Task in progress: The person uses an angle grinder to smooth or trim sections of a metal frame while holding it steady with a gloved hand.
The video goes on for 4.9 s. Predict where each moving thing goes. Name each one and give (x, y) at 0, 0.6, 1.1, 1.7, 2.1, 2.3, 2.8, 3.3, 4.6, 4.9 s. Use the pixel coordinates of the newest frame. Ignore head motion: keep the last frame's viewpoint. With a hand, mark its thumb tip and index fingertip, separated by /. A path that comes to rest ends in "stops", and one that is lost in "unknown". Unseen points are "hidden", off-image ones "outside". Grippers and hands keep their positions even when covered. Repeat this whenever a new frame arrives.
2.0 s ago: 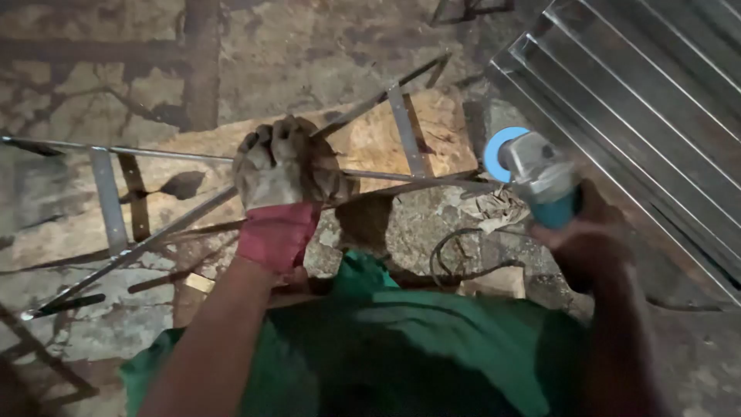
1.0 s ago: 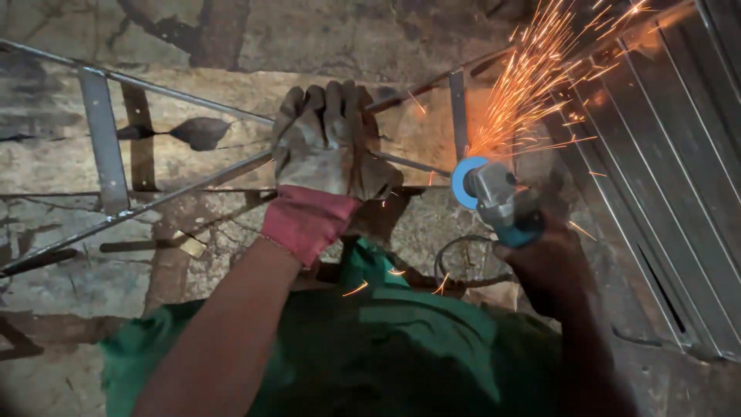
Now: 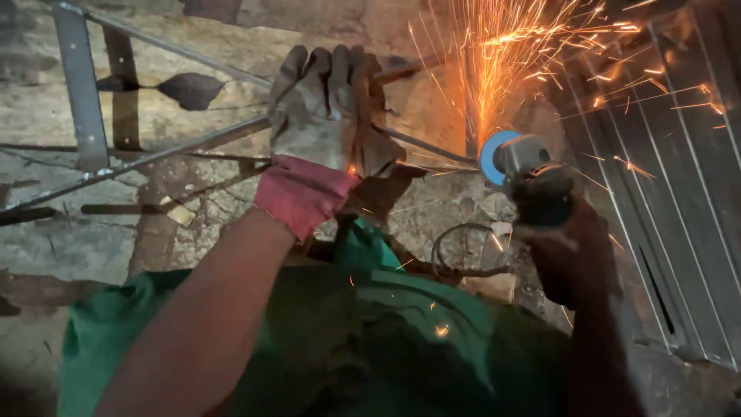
angle grinder with blue disc: (529, 180) (505, 183) (514, 183) (519, 193) (509, 188) (519, 195) (516, 194) (552, 160) (519, 174) (527, 165)
left hand: (360, 109)/(351, 50) (352, 113)/(352, 62) (351, 103)/(353, 52) (357, 112)/(348, 49) (343, 108)/(344, 54) (344, 110)/(346, 51) (357, 100)/(345, 55) (333, 115)/(331, 66) (370, 149)/(354, 89) (365, 121)/(350, 62)
right hand: (521, 233)/(545, 195) (500, 232)/(523, 193) (506, 232)/(515, 200) (512, 242)/(525, 215) (500, 238)/(508, 207) (511, 243)/(523, 217) (505, 243)/(515, 215) (539, 221)/(568, 177) (498, 215)/(524, 177) (509, 212)/(542, 187)

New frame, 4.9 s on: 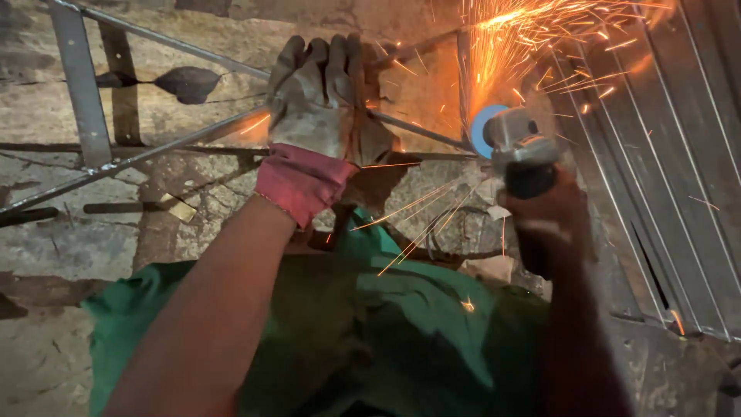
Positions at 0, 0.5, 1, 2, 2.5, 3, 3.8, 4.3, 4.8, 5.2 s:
angle grinder with blue disc: (521, 151) (522, 158) (522, 154) (524, 163) (510, 175) (530, 152) (525, 170) (517, 139) stops
X-shaped metal frame: (318, 94) (325, 100) (326, 99) (320, 93) (314, 97) (337, 80) (315, 91) (318, 85) stops
left hand: (361, 106)/(345, 46) (346, 91)/(353, 46) (360, 93)/(355, 45) (347, 87)/(352, 34) (350, 90)/(350, 33) (354, 163)/(362, 138) (345, 96)/(338, 46) (349, 87)/(343, 39) (359, 111)/(350, 33) (345, 89)/(347, 36)
right hand: (503, 198)/(535, 173) (502, 202)/(534, 161) (505, 202)/(528, 177) (509, 209)/(530, 180) (510, 230)/(508, 184) (473, 184)/(470, 166) (505, 217)/(525, 183) (492, 184)/(525, 158) (493, 186)/(522, 163) (491, 183)/(523, 154)

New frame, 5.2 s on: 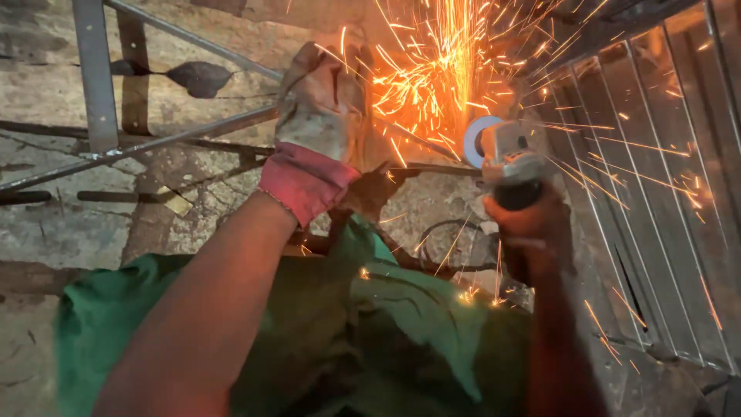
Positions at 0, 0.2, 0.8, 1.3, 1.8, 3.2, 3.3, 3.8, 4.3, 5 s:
angle grinder with blue disc: (509, 162) (508, 162) (508, 163) (509, 165) (511, 169) (520, 184) (514, 186) (498, 183) (504, 166) (506, 172)
left hand: (351, 104)/(356, 54) (354, 96)/(357, 52) (372, 113)/(362, 48) (356, 100)/(360, 52) (373, 124)/(360, 48) (344, 100)/(341, 69) (356, 109)/(351, 68) (357, 134)/(341, 105) (321, 161)/(326, 176) (328, 179)/(325, 182)
right hand: (486, 202)/(517, 176) (486, 203)/(510, 181) (487, 204)/(512, 182) (488, 204)/(518, 182) (491, 212)/(514, 183) (506, 231)/(525, 202) (502, 226)/(527, 193) (481, 218)/(510, 190) (482, 205)/(512, 185) (488, 209)/(511, 188)

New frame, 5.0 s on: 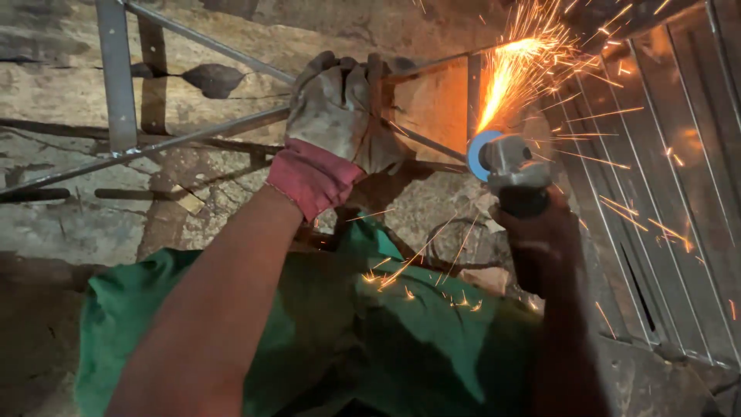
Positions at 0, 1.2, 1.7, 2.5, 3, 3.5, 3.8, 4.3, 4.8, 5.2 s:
angle grinder with blue disc: (513, 174) (513, 192) (550, 195) (502, 197) (499, 193) (506, 200) (499, 201) (501, 203) (499, 200) (504, 197)
X-shaped metal frame: (333, 100) (335, 102) (353, 86) (348, 89) (349, 89) (347, 90) (344, 93) stops
left hand: (337, 179)/(333, 181) (369, 105)/(376, 55) (389, 92)/(400, 50) (405, 126)/(425, 78) (410, 132)/(424, 82) (409, 127)/(423, 79) (403, 123)/(422, 82) (412, 142)/(422, 83) (421, 173)/(428, 97) (406, 128)/(423, 95)
right hand: (495, 210)/(517, 190) (509, 232)/(507, 220) (534, 237)/(551, 214) (493, 238)/(536, 196) (482, 234)/(519, 210) (492, 240)/(527, 206) (492, 241)/(515, 212) (494, 242)/(507, 220) (493, 239)/(502, 225) (500, 240)/(502, 223)

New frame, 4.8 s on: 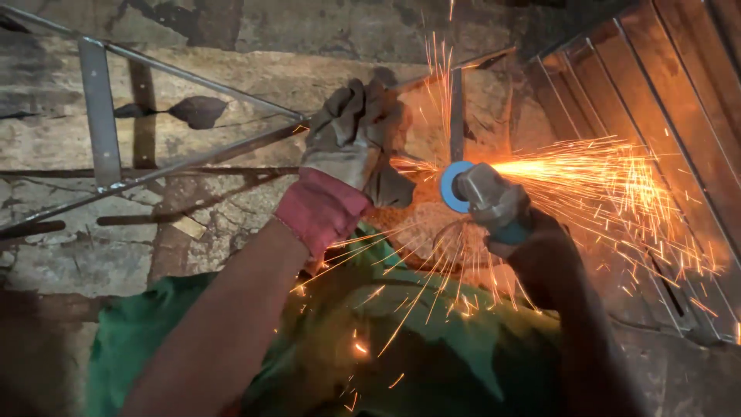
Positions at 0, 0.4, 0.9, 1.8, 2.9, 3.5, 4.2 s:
angle grinder with blue disc: (492, 202) (496, 198) (532, 203) (495, 172) (527, 186) (491, 196) (493, 197)
left hand: (404, 186)/(398, 112) (384, 144)/(395, 110) (376, 130)/(383, 112) (378, 122)/(383, 102) (372, 150)/(379, 114) (372, 140)/(387, 109) (375, 127)/(382, 113)
right hand: (490, 242)/(499, 226) (497, 242)/(498, 224) (517, 245)/(539, 216) (482, 214)/(515, 177) (511, 230)/(528, 195) (488, 238)/(495, 217) (490, 240)/(499, 227)

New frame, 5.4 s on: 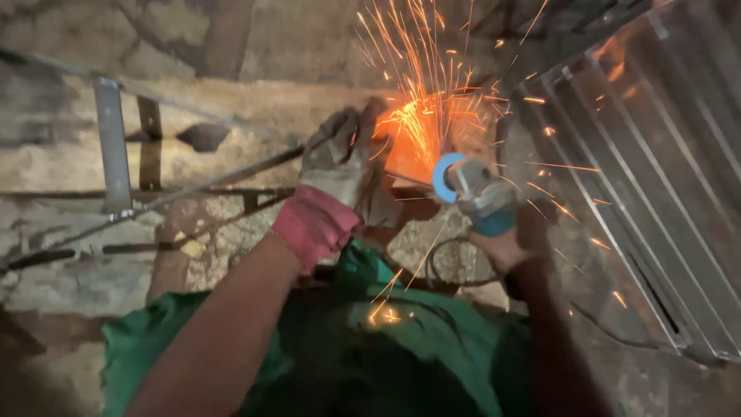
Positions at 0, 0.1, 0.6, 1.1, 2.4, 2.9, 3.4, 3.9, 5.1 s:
angle grinder with blue disc: (480, 195) (482, 197) (531, 211) (534, 218) (521, 218) (526, 220) (526, 221) (530, 224) (522, 217)
X-shaped metal frame: (313, 146) (306, 153) (300, 141) (298, 140) (299, 140) (305, 141) (283, 146) (305, 143) (294, 146)
left hand: (371, 159)/(369, 110) (372, 164)/(374, 117) (365, 166)/(382, 140) (376, 200)/(397, 158) (386, 233)/(397, 161) (392, 231)/(400, 160) (373, 184)/(378, 169) (381, 194)/(402, 163) (373, 200)/(391, 169)
right hand: (471, 235)/(488, 197) (471, 234)/(496, 192) (522, 245)/(549, 229) (518, 252)/(549, 238) (510, 255)/(532, 231) (514, 256)/(541, 240) (515, 260)/(538, 239) (514, 260)/(543, 244) (510, 251)/(533, 231)

